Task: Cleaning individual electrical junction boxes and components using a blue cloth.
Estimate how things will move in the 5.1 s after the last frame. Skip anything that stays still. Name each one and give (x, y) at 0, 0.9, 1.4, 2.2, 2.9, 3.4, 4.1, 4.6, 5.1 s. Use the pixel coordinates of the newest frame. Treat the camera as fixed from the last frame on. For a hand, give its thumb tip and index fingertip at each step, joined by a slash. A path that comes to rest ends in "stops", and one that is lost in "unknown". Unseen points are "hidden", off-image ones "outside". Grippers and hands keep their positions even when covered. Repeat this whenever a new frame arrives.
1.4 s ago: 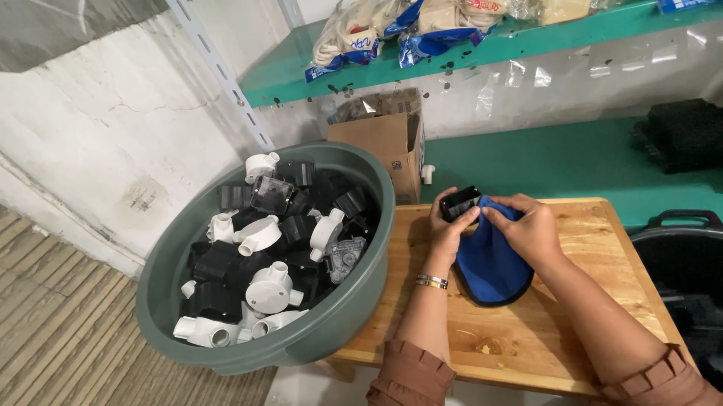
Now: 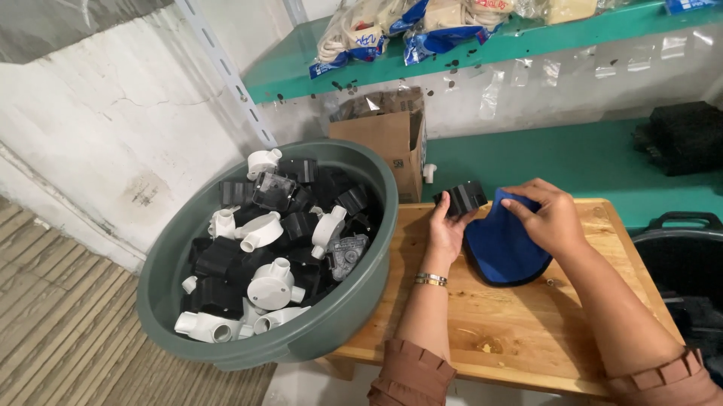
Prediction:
black plastic junction box: (463, 198) (470, 205) (471, 204) (460, 204) (464, 208) (477, 204) (466, 203) stops
blue cloth: (504, 241) (500, 246) (502, 243) (498, 241) (502, 254) (502, 248) (500, 263) (495, 268) (498, 262)
left hand: (443, 187)/(456, 190) (470, 197)/(464, 189) (457, 195)/(465, 196) (435, 193)/(458, 202) (445, 191)/(461, 205) (458, 192)/(489, 201) (441, 194)/(469, 197) (443, 192)/(473, 198) (443, 194)/(475, 196)
right hand: (503, 202)/(502, 191) (502, 200)/(499, 189) (505, 197)/(500, 188) (509, 194)/(506, 184) (497, 222)/(488, 214) (496, 200)/(494, 189) (470, 220)/(464, 214) (465, 225)/(457, 221) (479, 208)/(477, 202)

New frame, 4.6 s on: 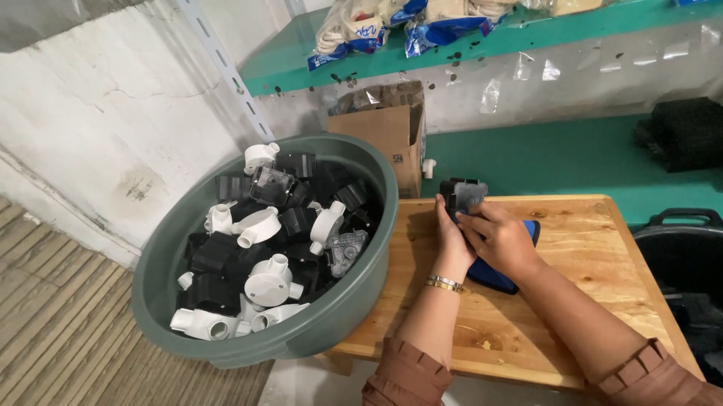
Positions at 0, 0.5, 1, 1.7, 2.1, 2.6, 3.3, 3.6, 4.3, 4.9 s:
blue cloth: (495, 265) (498, 259) (494, 264) (497, 261) (495, 263) (495, 259) (501, 252) (495, 258) (512, 230) (508, 234)
left hand: (443, 188)/(473, 194) (442, 190)/(474, 192) (455, 188)/(484, 193) (452, 189)/(477, 197) (445, 191)/(472, 196) (436, 191)/(466, 194) (440, 190)/(471, 201) (433, 196)/(462, 203) (492, 213)/(454, 179) (484, 212)/(453, 180)
right hand: (464, 222)/(457, 218) (479, 205)/(477, 199) (469, 212)/(464, 207) (477, 208)/(474, 204) (466, 221)/(462, 216) (465, 221)/(461, 217) (489, 203)/(488, 200) (469, 223)/(469, 222) (519, 180)/(517, 174) (517, 187)/(512, 182)

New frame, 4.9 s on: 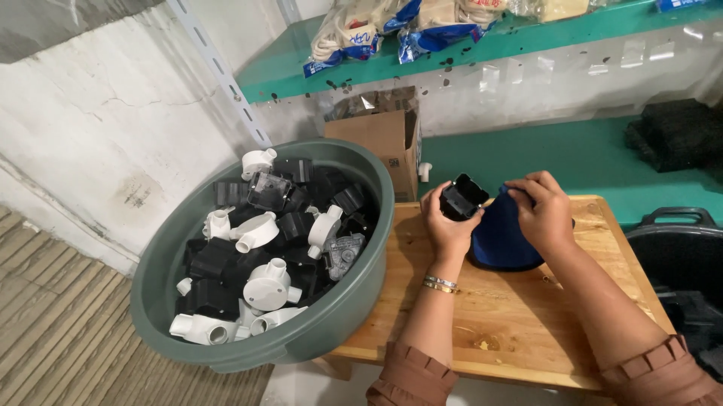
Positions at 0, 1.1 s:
black plastic junction box: (463, 197) (482, 208)
blue cloth: (505, 235) (525, 251)
left hand: (481, 214)/(450, 182) (473, 196)/(476, 208)
right hand: (512, 188)/(508, 184) (499, 208)/(502, 177)

